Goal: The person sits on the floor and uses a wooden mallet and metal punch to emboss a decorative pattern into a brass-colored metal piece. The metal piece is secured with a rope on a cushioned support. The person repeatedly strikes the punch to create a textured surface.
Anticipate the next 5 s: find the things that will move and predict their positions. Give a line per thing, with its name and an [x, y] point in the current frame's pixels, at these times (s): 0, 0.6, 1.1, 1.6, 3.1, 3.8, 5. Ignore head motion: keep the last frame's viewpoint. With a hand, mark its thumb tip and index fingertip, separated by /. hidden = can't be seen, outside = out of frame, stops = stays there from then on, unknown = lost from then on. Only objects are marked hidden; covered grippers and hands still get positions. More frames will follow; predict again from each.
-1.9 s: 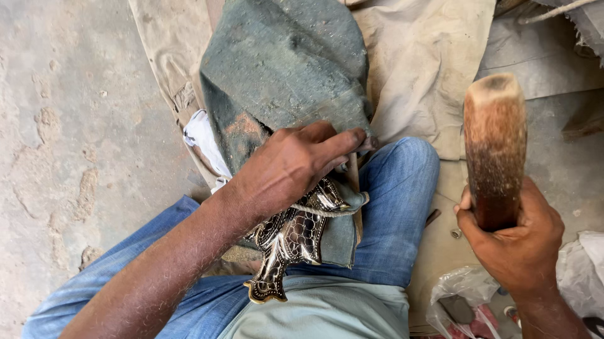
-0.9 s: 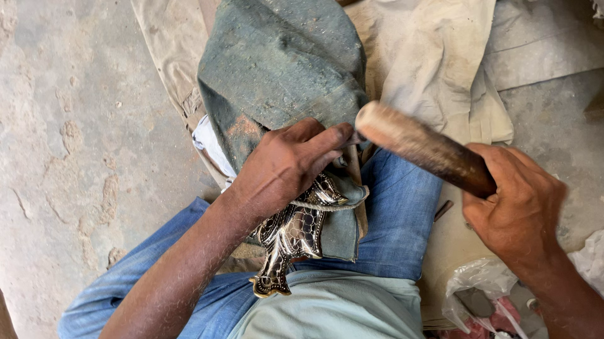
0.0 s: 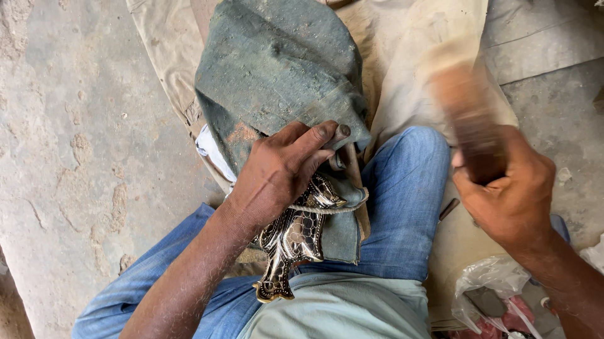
wooden mallet stick: [472, 127] [423, 141] [429, 118] [427, 112] [532, 95] [427, 123] [426, 136]
metal punch: [337, 137] [335, 140] [329, 133] [324, 133] [325, 131] [332, 131] [333, 137]
left hand: [331, 153]/[338, 122] [333, 154]/[340, 126] [329, 152]/[326, 120] [327, 153]/[321, 124] [327, 154]/[323, 122] [330, 155]/[330, 123] [329, 163]/[332, 128]
right hand: [461, 157]/[474, 134] [477, 163]/[467, 134] [464, 152]/[470, 118] [462, 150]/[466, 112] [471, 136]/[483, 105] [485, 162]/[474, 131] [474, 169]/[464, 134]

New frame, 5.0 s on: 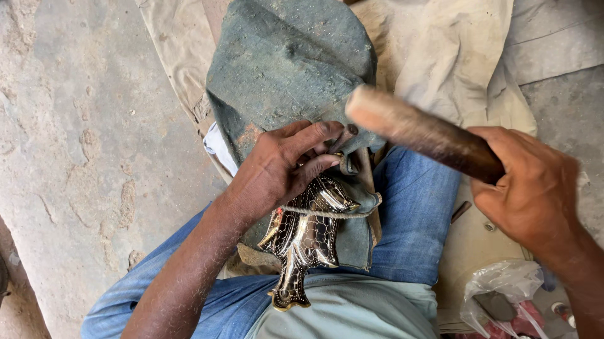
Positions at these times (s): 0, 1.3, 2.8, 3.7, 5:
wooden mallet stick: [434, 138] [459, 212] [478, 9] [490, 3] [557, 67]
metal punch: [343, 137] [283, 120] [305, 126] [304, 127] [318, 130]
left hand: [338, 165]/[342, 129] [299, 141]/[288, 127] [319, 153]/[302, 123] [318, 155]/[301, 124] [324, 156]/[317, 123]
right hand: [482, 173]/[473, 138] [429, 224]/[439, 207] [453, 69]/[446, 55] [480, 55]/outside [508, 108]/[522, 33]

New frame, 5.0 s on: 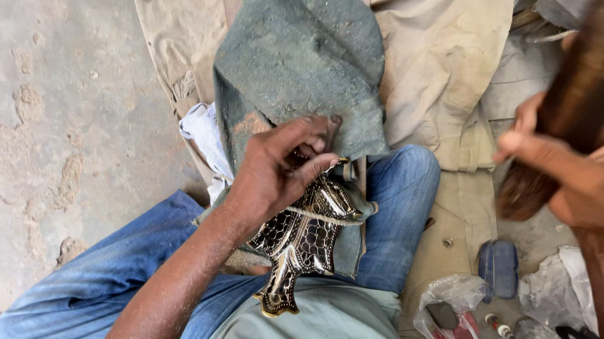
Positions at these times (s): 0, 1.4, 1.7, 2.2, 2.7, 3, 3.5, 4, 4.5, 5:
wooden mallet stick: [562, 113] [474, 188] [514, 188] [461, 196] [510, 187] [463, 196] [489, 190] [473, 188] [466, 188] [459, 194]
metal punch: [331, 135] [362, 154] [364, 155] [359, 155] [359, 158] [358, 158] [359, 159] [358, 158] [351, 159] [349, 162]
left hand: [333, 162]/[332, 128] [348, 168]/[371, 139] [349, 171]/[372, 143] [348, 170]/[371, 142] [346, 174]/[368, 148] [345, 172]/[370, 146] [346, 175]/[368, 149] [346, 173]/[370, 143] [342, 171]/[364, 143] [341, 174]/[363, 145]
right hand: [514, 142]/[534, 77] [457, 243]/[478, 211] [467, 233]/[493, 202] [457, 239]/[481, 218] [463, 231]/[483, 210] [455, 235]/[478, 214] [459, 234]/[481, 208] [459, 231]/[487, 205] [459, 243]/[490, 228] [461, 248]/[483, 228]

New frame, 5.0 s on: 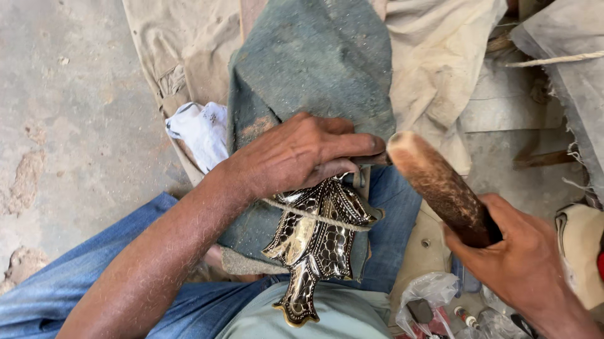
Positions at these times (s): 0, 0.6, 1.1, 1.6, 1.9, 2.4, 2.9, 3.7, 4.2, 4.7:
wooden mallet stick: [448, 195] [465, 193] [500, 197] [518, 206] [479, 214] [466, 215] [516, 209] [435, 222] [402, 305] [402, 305]
metal punch: [371, 160] [379, 160] [385, 151] [392, 160] [392, 162] [391, 165] [389, 164] [369, 162] [335, 322] [328, 235]
embossed brass ornament: [314, 237] [314, 237] [314, 237] [314, 237] [314, 237] [314, 237] [314, 237] [314, 237] [328, 234] [339, 230]
left hand: [364, 171]/[385, 144] [368, 171]/[389, 147] [375, 168]/[394, 137] [377, 174]/[401, 150] [372, 177]/[402, 153] [372, 179]/[399, 154] [366, 175]/[396, 154] [357, 183]/[373, 152] [345, 308]/[348, 297] [364, 335]/[394, 319]
right hand: [449, 243]/[469, 225] [436, 234]/[455, 219] [438, 249]/[453, 218] [451, 242]/[471, 231] [443, 254]/[466, 233] [443, 258]/[466, 233] [449, 249]/[473, 232] [410, 242]/[428, 227] [365, 221]/[372, 194] [394, 211]/[388, 190]

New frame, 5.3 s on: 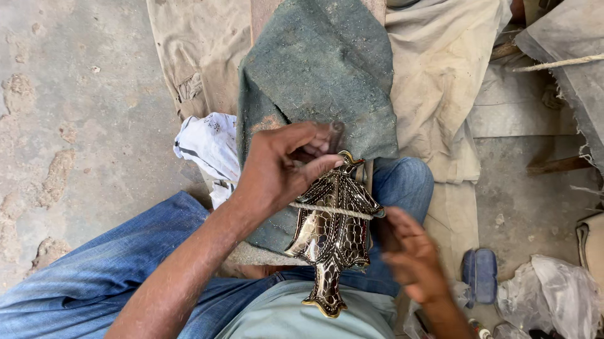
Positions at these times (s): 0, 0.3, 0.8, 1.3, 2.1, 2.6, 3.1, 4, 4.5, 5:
wooden mallet stick: [389, 243] [502, 190] [534, 145] [467, 156] [499, 139] [498, 160] [485, 99] [529, 51] [452, 50] [486, 34]
metal punch: [334, 138] [364, 142] [380, 148] [376, 147] [373, 146] [348, 122] [353, 123] [349, 122] [351, 123] [356, 120]
left hand: [340, 165]/[337, 133] [358, 165]/[369, 130] [366, 170]/[388, 134] [365, 167]/[385, 135] [363, 167]/[381, 136] [350, 148]/[357, 107] [350, 149]/[349, 111] [351, 148]/[347, 113] [352, 147]/[348, 109] [353, 145]/[352, 110]
right hand: [384, 258]/[393, 208] [450, 259]/[469, 205] [480, 212]/[509, 169] [480, 209]/[496, 171] [487, 193]/[514, 159] [466, 209]/[481, 187] [494, 171]/[513, 115] [479, 122]/[491, 99] [461, 138]/[464, 82] [450, 128]/[456, 88]

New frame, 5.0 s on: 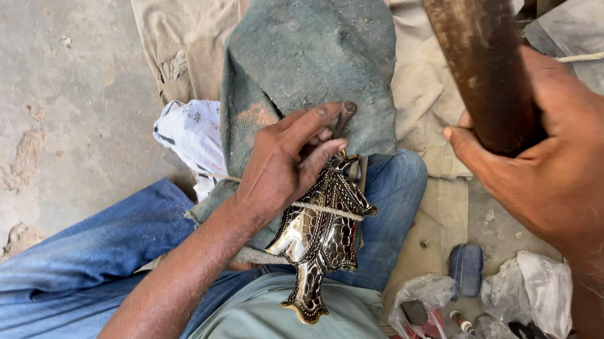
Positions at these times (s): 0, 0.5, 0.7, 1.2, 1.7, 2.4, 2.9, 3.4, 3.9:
wooden mallet stick: [483, 71] [477, 67] [374, 97] [371, 110] [362, 105] [540, 184] [491, 189] [514, 188] [461, 205]
metal punch: [343, 121] [342, 125] [338, 129] [338, 138] [340, 139] [375, 139] [383, 151] stops
left hand: [340, 149]/[337, 111] [340, 150]/[337, 115] [340, 150]/[339, 113] [342, 156]/[345, 122] [340, 158]/[344, 130] [361, 165]/[381, 125] [364, 176]/[391, 141] [371, 174]/[396, 143] [365, 176]/[392, 149]
right hand: [444, 132]/[451, 88] [435, 126]/[452, 80] [439, 151]/[434, 88] [423, 143]/[421, 78] [420, 157]/[427, 92] [479, 210]/[511, 174] [447, 231]/[458, 209] [453, 224]/[463, 213] [437, 230]/[450, 219]

